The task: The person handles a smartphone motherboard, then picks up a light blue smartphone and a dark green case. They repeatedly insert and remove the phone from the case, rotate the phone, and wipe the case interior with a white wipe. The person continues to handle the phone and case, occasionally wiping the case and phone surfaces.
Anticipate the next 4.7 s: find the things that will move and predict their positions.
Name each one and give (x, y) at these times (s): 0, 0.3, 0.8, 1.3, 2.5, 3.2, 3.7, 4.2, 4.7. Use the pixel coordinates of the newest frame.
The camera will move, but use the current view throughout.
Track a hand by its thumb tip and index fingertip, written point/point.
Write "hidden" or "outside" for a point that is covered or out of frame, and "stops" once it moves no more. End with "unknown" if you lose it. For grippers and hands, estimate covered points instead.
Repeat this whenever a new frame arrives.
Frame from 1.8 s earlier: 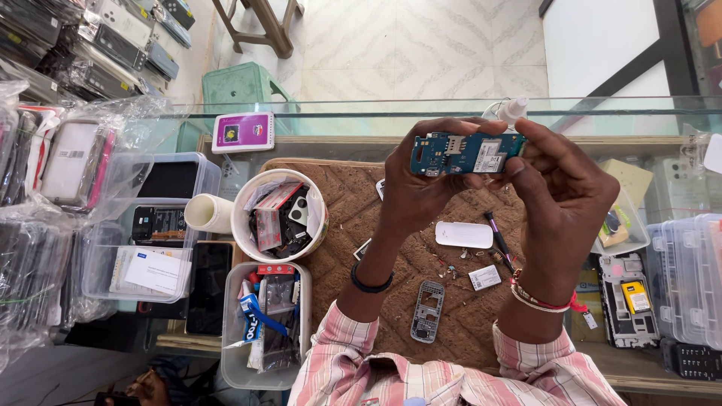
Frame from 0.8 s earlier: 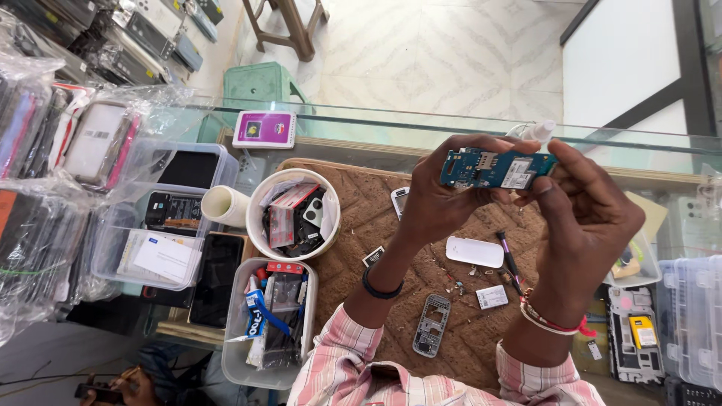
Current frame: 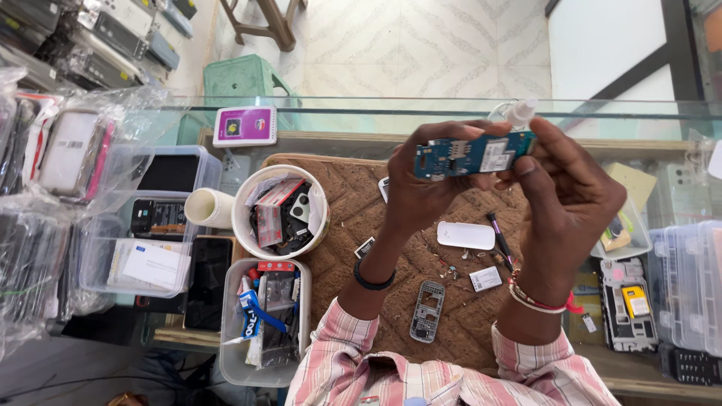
blue phone motherboard: (474, 155) (469, 157) (472, 168) (480, 179) (470, 179) (456, 171) (421, 173) (443, 180) (451, 178)
left hand: (485, 180)/(471, 131) (485, 180)/(467, 135) (488, 188)/(472, 147) (496, 193)/(482, 158) (486, 199)/(474, 157) (466, 197)/(449, 148) (424, 210)/(410, 142) (438, 217)/(451, 132) (445, 217)/(474, 139)
right hand: (523, 160)/(540, 122) (524, 163)/(541, 125) (521, 164)/(545, 131) (525, 166)/(544, 138) (517, 175)/(542, 140) (514, 181)/(533, 144) (547, 196)/(532, 185) (602, 204)/(583, 219) (609, 221)/(590, 228)

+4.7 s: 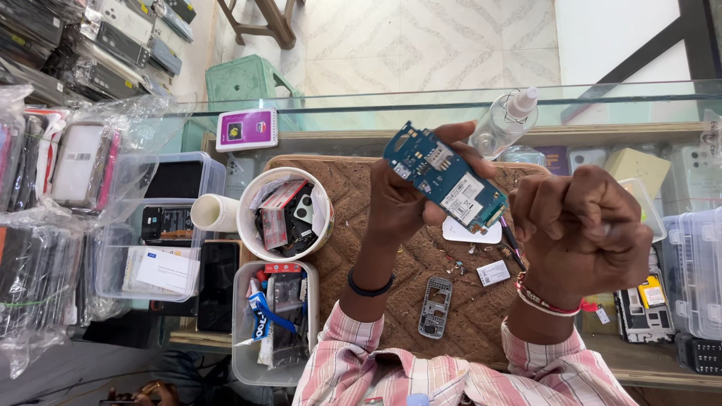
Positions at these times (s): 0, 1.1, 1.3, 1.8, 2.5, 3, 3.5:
blue phone motherboard: (444, 178) (459, 191) (463, 192) (470, 187) (461, 182) (365, 150) (350, 153)
left hand: (439, 218)/(467, 138) (451, 245)/(460, 138) (459, 248)/(461, 138) (461, 237)/(473, 137) (447, 220)/(465, 122) (354, 181)/(353, 86) (341, 184)/(335, 88)
right hand: (607, 216)/(588, 223) (474, 263)/(493, 245) (477, 266)/(495, 245) (487, 257)/(501, 238) (463, 263)/(491, 233) (582, 233)/(570, 234) (589, 253)/(568, 258)

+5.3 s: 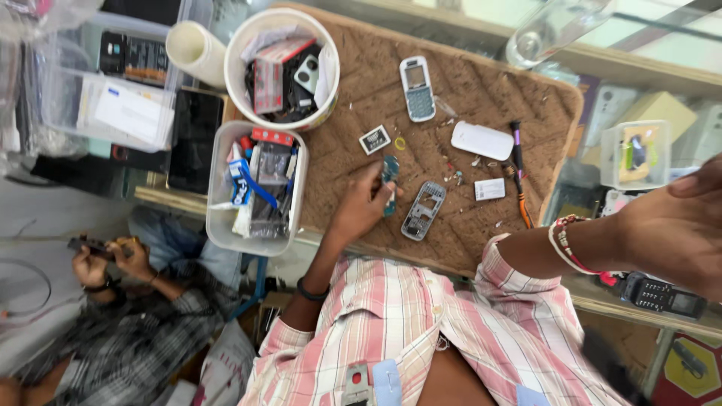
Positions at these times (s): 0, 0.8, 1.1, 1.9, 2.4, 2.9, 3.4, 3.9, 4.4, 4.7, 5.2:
blue phone motherboard: (389, 184) (405, 171) stops
light blue smartphone: hidden hidden outside (433, 72) (426, 87) (442, 107) (430, 112) (423, 104) (541, 107) (531, 113) (510, 121)
dark green phone case: hidden hidden outside (415, 72) (412, 88) (422, 98) (412, 94) (397, 91) (426, 62) (423, 70) (425, 54)
left hand: (391, 183)/(391, 169) (394, 61)/(399, 42) (367, 46)/(372, 32) (377, 51)/(396, 69) (375, 50)/(394, 52) (408, 72)/(420, 68) (398, 55)/(409, 67) (402, 32)/(406, 43) (370, 35)/(381, 42) (374, 47)/(385, 51) (408, 53)/(401, 30)
right hand: outside/(708, 221) outside (471, 11)/(455, 18) (442, 94)/(453, 88) (444, 107)/(448, 92) (459, 120)/(462, 102) (447, 115)/(449, 87) (405, 131)/(439, 72) (612, 104)/(544, 41) (595, 105)/(526, 50) (562, 109)/(485, 71)

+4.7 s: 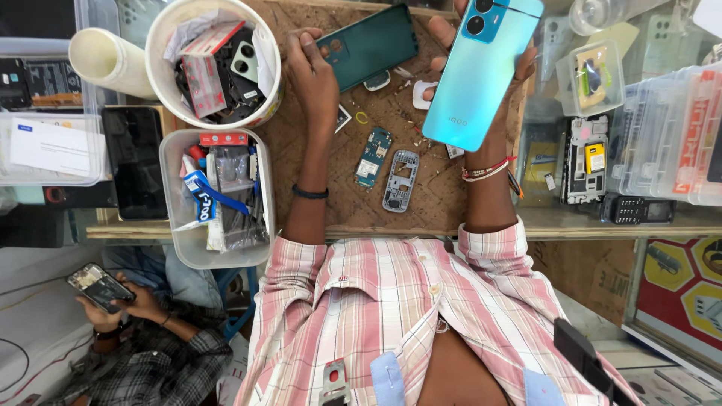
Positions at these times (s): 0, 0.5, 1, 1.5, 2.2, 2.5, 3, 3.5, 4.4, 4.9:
light blue smartphone: (482, 70) (464, 83) (426, 89) (411, 100) (385, 72) (388, 71) (376, 83) (381, 74) (394, 68) (404, 70)
dark green phone case: (364, 47) (366, 32) (328, 51) stops
left hand: (306, 32)/(319, 35) (344, 32)/(330, 7) (394, 68)/(397, 31) (392, 70)/(398, 35) (337, 50)/(344, 18) (356, 59)/(342, 11) (374, 63)/(366, 18) (340, 41)/(351, 7) (360, 47)/(354, 14) (371, 57)/(360, 16)
right hand: (542, 49)/(463, 5) (513, 60)/(428, 36) (458, 64)/(400, 61) (428, 74)/(385, 72) (400, 76)/(381, 62) (406, 67)/(387, 72) (404, 69)/(361, 88) (416, 60)/(361, 68) (431, 47)/(359, 87) (436, 45)/(366, 56)

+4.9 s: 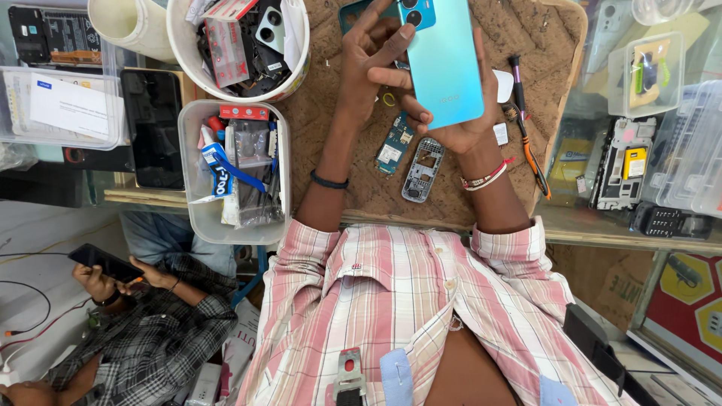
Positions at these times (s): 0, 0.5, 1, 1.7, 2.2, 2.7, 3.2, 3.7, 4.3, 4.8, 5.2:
light blue smartphone: (442, 56) (439, 61) (447, 42) (451, 54) (451, 59) (456, 63) (453, 64) (469, 61) (465, 47) (471, 45) (471, 44)
left hand: (408, 38)/outside (424, 83)/outside (472, 126)/outside (466, 107)/(454, 5) (463, 107)/(448, 9) (464, 108)/(446, 20) (463, 106)/(450, 17) (367, 55)/(382, 62) (415, 65)/(401, 26) (467, 109)/(452, 44) (467, 112)/(446, 41)
right hand: (481, 31)/(404, 37) (484, 38)/(396, 55) (489, 41)/(447, 28) (491, 46)/(453, 24) (487, 61)/(468, 27) (496, 52)/(465, 31) (499, 52)/(465, 26) (518, 26)/(423, 22) (518, 29)/(437, 16) (514, 49)/(483, 24) (518, 48)/(474, 26)

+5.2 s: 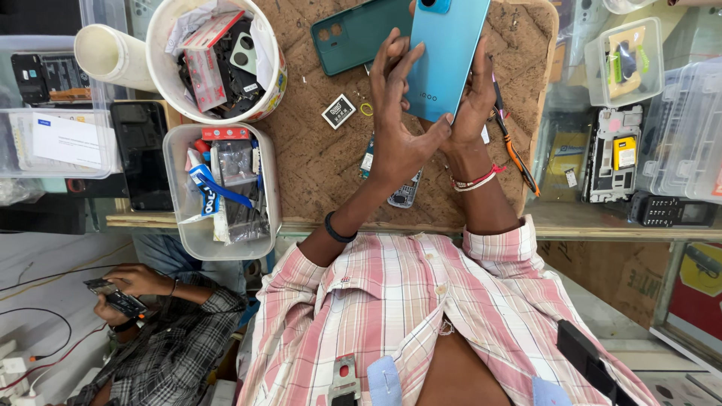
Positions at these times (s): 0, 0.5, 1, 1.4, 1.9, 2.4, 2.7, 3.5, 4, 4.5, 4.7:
light blue smartphone: (444, 53) (446, 43) (445, 45) (445, 50) (429, 67) (428, 63) (413, 70) (409, 70) (414, 66) (403, 74) (408, 70)
left hand: (447, 118)/(417, 53) (447, 119)/(420, 44) (447, 117)/(420, 41) (447, 109)/(421, 33) (445, 63)/outside (441, 91)/(412, 4) (421, 66)/outside (407, 54)/(383, 6) (417, 70)/(391, 2) (403, 48)/outside (409, 59)/outside
right hand: (492, 52)/(448, 35) (486, 50)/(447, 34) (486, 50)/(440, 37) (482, 63)/(443, 44) (461, 63)/(418, 53) (459, 56)/(416, 49) (440, 62)/(404, 70) (428, 65)/(396, 79) (438, 58)/(396, 74) (423, 67)/(389, 96) (430, 62)/(393, 84)

